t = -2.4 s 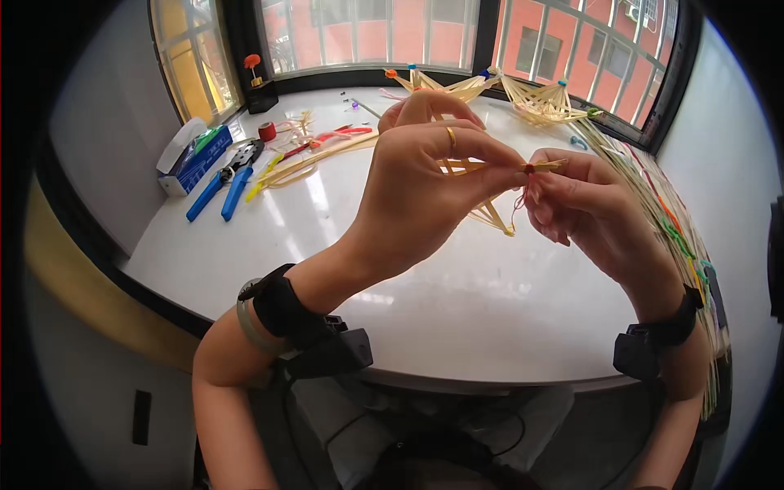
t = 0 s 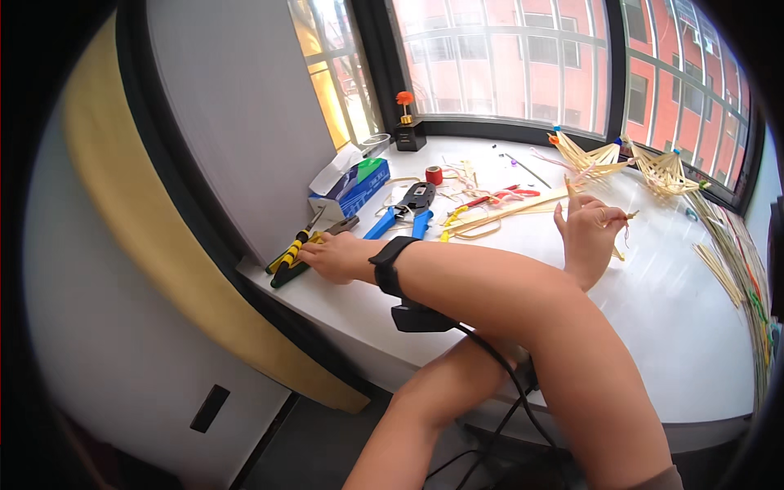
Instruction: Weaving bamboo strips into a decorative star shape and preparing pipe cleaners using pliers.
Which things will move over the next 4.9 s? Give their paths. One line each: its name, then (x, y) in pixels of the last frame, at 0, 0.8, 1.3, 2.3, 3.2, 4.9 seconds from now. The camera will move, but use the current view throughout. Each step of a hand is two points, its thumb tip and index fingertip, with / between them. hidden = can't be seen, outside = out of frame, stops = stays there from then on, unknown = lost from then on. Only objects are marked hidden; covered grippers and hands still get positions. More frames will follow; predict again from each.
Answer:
woven bamboo star: (597, 220) (591, 222) (592, 226) (585, 212) (637, 287) (649, 304)
green and yellow pliers: (318, 244) (317, 246) (321, 237) (589, 71) (693, 287) (695, 286)
red thread: (627, 223) (620, 218) (617, 219) (612, 210) (653, 311) (638, 350)
left hand: (622, 223)/(621, 221) (613, 220)/(613, 213) (610, 221)/(612, 217) (607, 210)/(608, 209) (641, 308)/(654, 308) (632, 345)/(639, 343)
right hand: (317, 268)/(302, 258) (332, 235)/(331, 232) (327, 227)/(329, 222) (612, 92)/(614, 76) (712, 291)/(705, 293) (647, 354)/(649, 346)

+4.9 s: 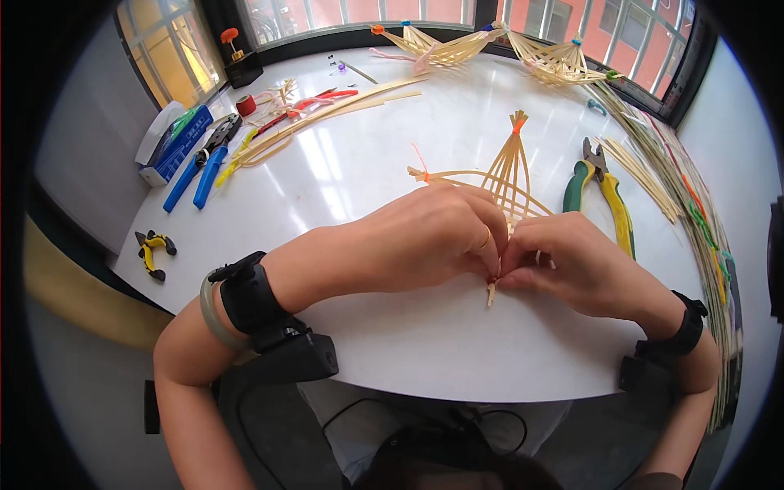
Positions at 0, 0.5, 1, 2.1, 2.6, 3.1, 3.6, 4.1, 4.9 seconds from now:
woven bamboo star: (505, 211) (503, 209) (506, 212) (505, 214) (511, 213) (513, 218) (520, 222) (520, 216) (522, 212)
red thread: (494, 281) (498, 279) (495, 282) (501, 279) (506, 269) (502, 280) (505, 280) (513, 284) (513, 274)
left hand: (481, 274)/(493, 271) (481, 276)/(490, 269) (469, 273)/(487, 272) (472, 263)/(487, 259) (481, 253)/(492, 246) (476, 265)/(491, 260) (479, 272)/(490, 271) (493, 278)/(502, 276) (495, 271)/(499, 266)
right hand: (512, 287)/(515, 274) (514, 259)/(523, 254) (517, 291)/(522, 273) (515, 302)/(533, 263) (515, 282)/(528, 260) (533, 284)/(525, 269) (539, 284)/(519, 271) (531, 273)/(527, 264) (541, 272)/(553, 263)

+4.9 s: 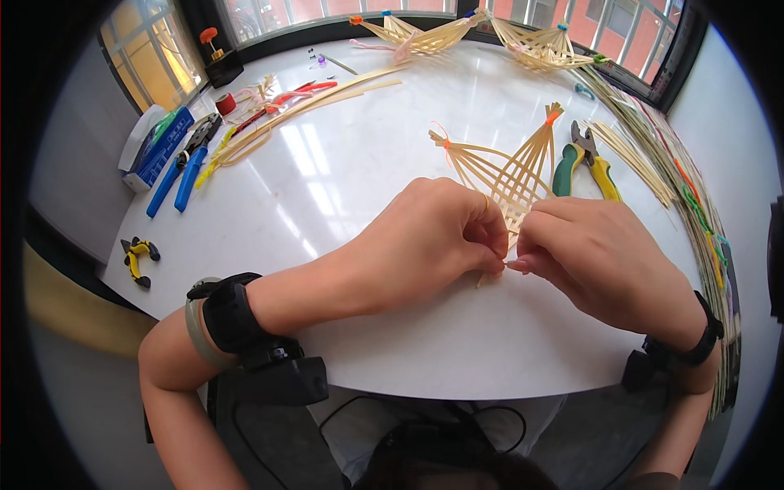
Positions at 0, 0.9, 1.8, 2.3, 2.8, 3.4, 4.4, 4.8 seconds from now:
woven bamboo star: (512, 198) (525, 201) (518, 203) (514, 201) (526, 202) (528, 201) (519, 203) (528, 196)
red thread: (505, 265) (496, 262) (495, 251) (492, 259) (493, 251) hidden (496, 265) (497, 264)
left hand: (485, 262)/(490, 256) (484, 266)/(483, 262) (489, 255)/(482, 233) (478, 246)/(476, 233) (473, 242)/(480, 234) (484, 241)/(495, 234) (482, 268)/(471, 258) (483, 259)/(492, 251)
right hand: (533, 261)/(547, 251) (518, 260)/(515, 245) (515, 245)/(515, 240) (517, 259)/(515, 255) (512, 257)/(503, 244) (502, 263)/(498, 252) (501, 242)/(505, 252) (511, 264)/(511, 248)

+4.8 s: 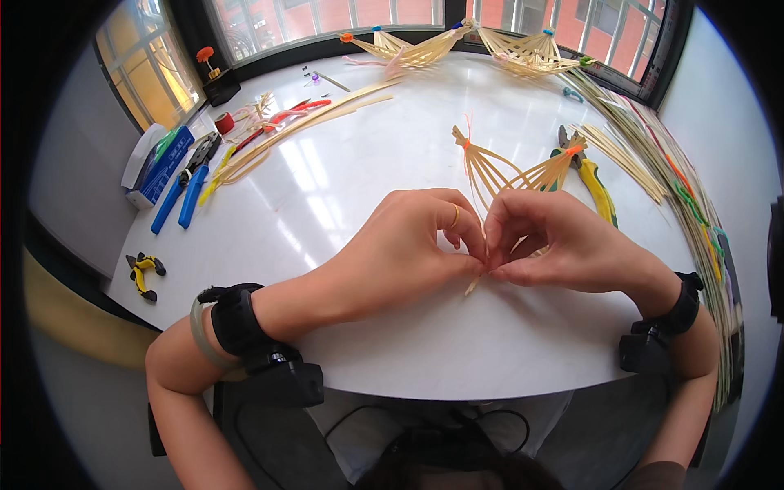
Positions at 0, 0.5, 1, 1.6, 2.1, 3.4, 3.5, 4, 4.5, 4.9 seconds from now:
woven bamboo star: (512, 202) (493, 217) (514, 225) (521, 221) (505, 222) (502, 214) stops
red thread: (485, 269) (493, 283) (494, 280) (487, 280) (481, 281) (485, 275) (484, 278) (488, 279) (485, 274) (491, 272)
left hand: (471, 266)/(480, 257) (480, 285)/(486, 278) (477, 275)/(479, 263) (479, 278)/(477, 265) (471, 285)/(465, 282) (474, 283)/(468, 276) (475, 281)/(468, 274) (476, 283)/(476, 275) (473, 282)/(465, 272) (473, 281)/(465, 270)
right hand: (498, 269)/(498, 253) (507, 277)/(506, 252) (530, 283)/(526, 269) (495, 258)/(516, 257) (509, 271)/(510, 268) (516, 285)/(513, 275) (515, 283)/(519, 274) (514, 274)/(516, 257) (507, 277)/(502, 266) (517, 280)/(510, 266)

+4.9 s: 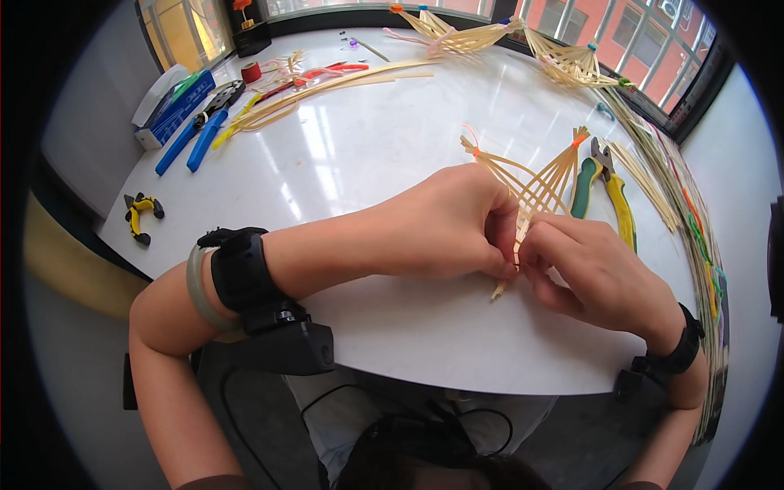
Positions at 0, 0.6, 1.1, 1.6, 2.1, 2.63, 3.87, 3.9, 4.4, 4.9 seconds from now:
woven bamboo star: (533, 206) (528, 196) (537, 193) (544, 192) (546, 183) (551, 183) (536, 196) (534, 196) (529, 202) (526, 189)
red thread: (516, 263) (507, 261) (498, 246) (495, 241) (494, 229) (494, 219) (492, 235) (492, 235) (495, 246) (499, 239)
left hand: (496, 270)/(490, 258) (493, 264)/(496, 246) (482, 237)/(497, 224) (479, 217)/(490, 217) (481, 209)/(488, 206) (483, 207)/(490, 197) (476, 220)/(482, 210) (476, 222)/(482, 213) (475, 227)/(471, 218) (483, 234)/(482, 227)
right hand: (539, 277)/(537, 261) (540, 254)/(536, 238) (519, 247)/(518, 238) (506, 236)/(506, 224) (505, 223)/(504, 211) (498, 229)/(493, 207) (529, 249)/(526, 242) (529, 250)/(526, 244) (530, 257)/(547, 257) (529, 255)/(529, 241)

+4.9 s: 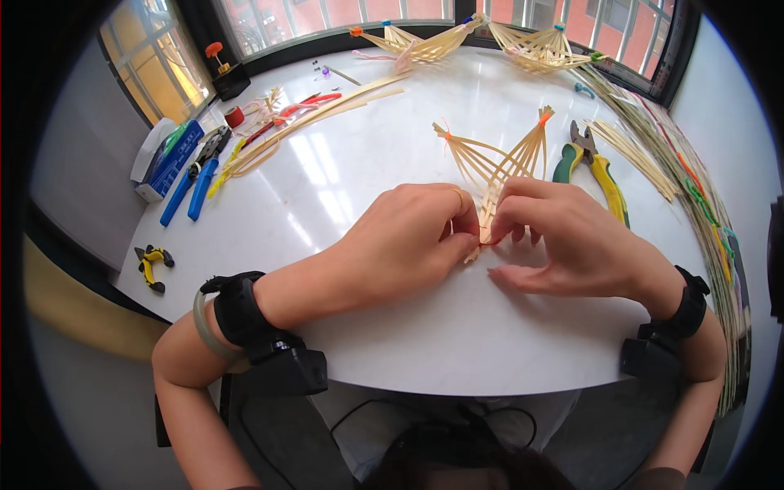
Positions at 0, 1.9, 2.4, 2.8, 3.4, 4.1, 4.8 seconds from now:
woven bamboo star: (500, 190) (478, 175) stops
red thread: (481, 244) (486, 217) (481, 228) (480, 231) (479, 233) (470, 237) (474, 238)
left hand: (465, 241)/(464, 234) (480, 204)/(479, 208) (474, 222)/(475, 218) (476, 224)/(472, 221) (472, 241)/(473, 231) (463, 242)/(462, 236) (465, 248)/(468, 241)
right hand: (514, 254)/(511, 241) (502, 230)/(511, 225) (501, 233)/(506, 227) (502, 231)/(509, 227) (495, 235)/(505, 230) (497, 209)/(499, 196) (489, 234)/(487, 223)

